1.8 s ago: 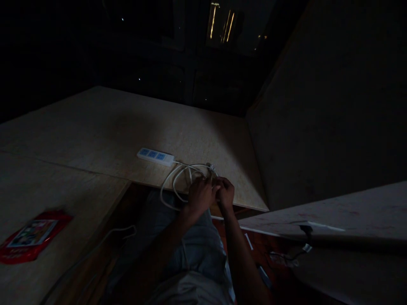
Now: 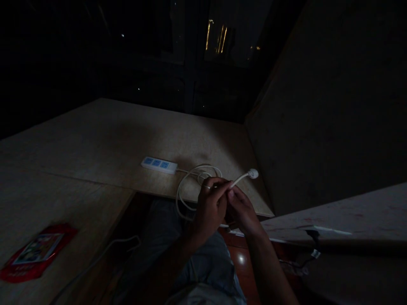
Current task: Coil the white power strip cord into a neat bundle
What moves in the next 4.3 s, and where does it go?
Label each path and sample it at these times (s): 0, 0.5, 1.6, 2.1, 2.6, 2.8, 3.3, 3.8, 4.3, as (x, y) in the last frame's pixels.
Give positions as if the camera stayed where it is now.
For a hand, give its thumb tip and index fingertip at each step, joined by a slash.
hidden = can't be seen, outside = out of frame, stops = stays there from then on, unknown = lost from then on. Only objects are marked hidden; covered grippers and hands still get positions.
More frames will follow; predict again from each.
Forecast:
white power strip with cord: (193, 180) (200, 182) (184, 176) (183, 170) (182, 156) (180, 155) (190, 152) (199, 153) (198, 158)
left hand: (227, 192)/(236, 183) (185, 174)/(190, 165) (148, 168)/(149, 169) (131, 169)/(135, 168) (116, 166)/(116, 166) (138, 161)/(137, 153) (210, 168)/(208, 161) (184, 165)/(193, 173) (173, 167)/(185, 182)
right hand: (229, 191)/(217, 186) (248, 170)/(242, 174) unknown

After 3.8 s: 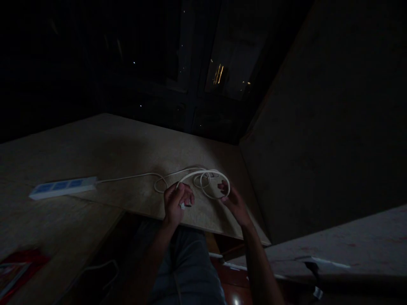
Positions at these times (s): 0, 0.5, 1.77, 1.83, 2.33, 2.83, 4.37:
white power strip with cord: (197, 174) (197, 178) (208, 191) (208, 193) (208, 196) (206, 191) (218, 185)
left hand: (183, 185)/(190, 194) (172, 187)/(183, 204) (206, 206)/(202, 203) (203, 202)/(200, 199) (214, 201)/(212, 192) (210, 187)/(207, 197) (185, 189)/(190, 191)
right hand: (221, 196)/(221, 181) (226, 200)/(223, 196) (245, 202)/(243, 193) (243, 202)/(241, 193) (235, 193)/(225, 192) (212, 194)/(215, 180) (261, 163)/(261, 171)

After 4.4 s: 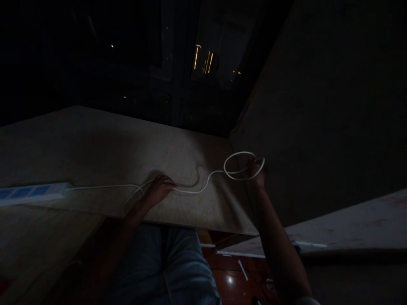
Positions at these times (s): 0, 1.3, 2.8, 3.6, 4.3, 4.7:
white power strip with cord: (207, 182) (194, 195) (192, 196) (188, 190) (189, 175) (190, 190)
left hand: (173, 188)/(178, 190) (199, 174)/(196, 182) unknown
right hand: (250, 158)/(250, 165) (206, 187)/(193, 170) (192, 185)/(190, 180) (206, 179)/(197, 177) (214, 174)/(205, 171) unknown

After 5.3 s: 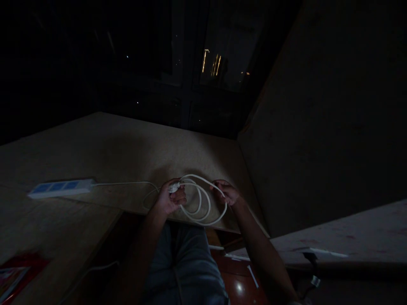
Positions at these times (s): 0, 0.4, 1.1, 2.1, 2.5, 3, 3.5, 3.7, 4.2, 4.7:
white power strip with cord: (197, 197) (196, 194) (198, 185) (200, 192) (202, 191) (198, 186) (202, 190) (201, 192) (201, 201) (206, 201)
left hand: (180, 181)/(178, 187) (180, 182)/(179, 187) (186, 188)/(187, 192) (188, 194)/(191, 190) (201, 195)/(194, 191) (198, 197)/(194, 195) (208, 205)/(202, 201) (199, 213)/(193, 207) (167, 196)/(167, 195) (189, 186)/(191, 185)
right hand: (218, 185)/(212, 190) (217, 185)/(216, 186) (210, 190)/(210, 183) (215, 186)/(215, 189) (218, 185)/(214, 184) (206, 208)/(201, 194) (216, 197)/(214, 197) (217, 197)/(217, 199) (218, 194)/(217, 196) (213, 184)/(213, 190)

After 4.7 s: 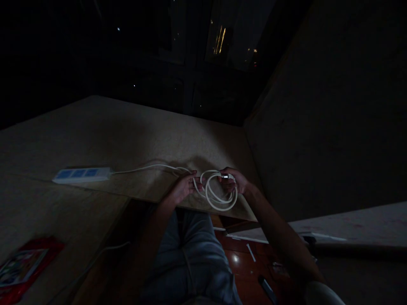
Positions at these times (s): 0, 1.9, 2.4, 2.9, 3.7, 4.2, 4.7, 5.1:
white power strip with cord: (213, 190) (207, 190) (203, 192) (206, 189) (203, 190) (201, 188) (214, 186) (222, 187)
right hand: (220, 172)/(221, 179) (218, 172)/(213, 178) (216, 172)/(212, 182) (221, 173)/(219, 178) (223, 172)/(221, 177) (218, 171)/(217, 177) (226, 168)/(226, 175) (228, 166)/(227, 170)

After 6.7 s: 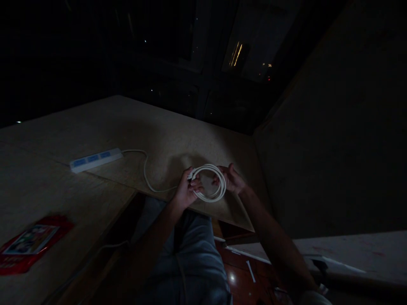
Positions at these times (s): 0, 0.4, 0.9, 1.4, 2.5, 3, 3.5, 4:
left hand: (193, 168)/(197, 177) (187, 175)/(193, 179) (189, 180)/(193, 180) (196, 185)/(192, 185) (190, 185)/(190, 188) (185, 184)/(182, 184) (182, 182)/(184, 180) (186, 181)/(188, 182)
right hand: (228, 165)/(214, 174) (216, 180)/(212, 178) (224, 177)/(216, 179) (225, 177)/(216, 178) (224, 181)/(213, 183) (222, 182)/(210, 185) (230, 182)/(211, 184) (233, 183)/(215, 185)

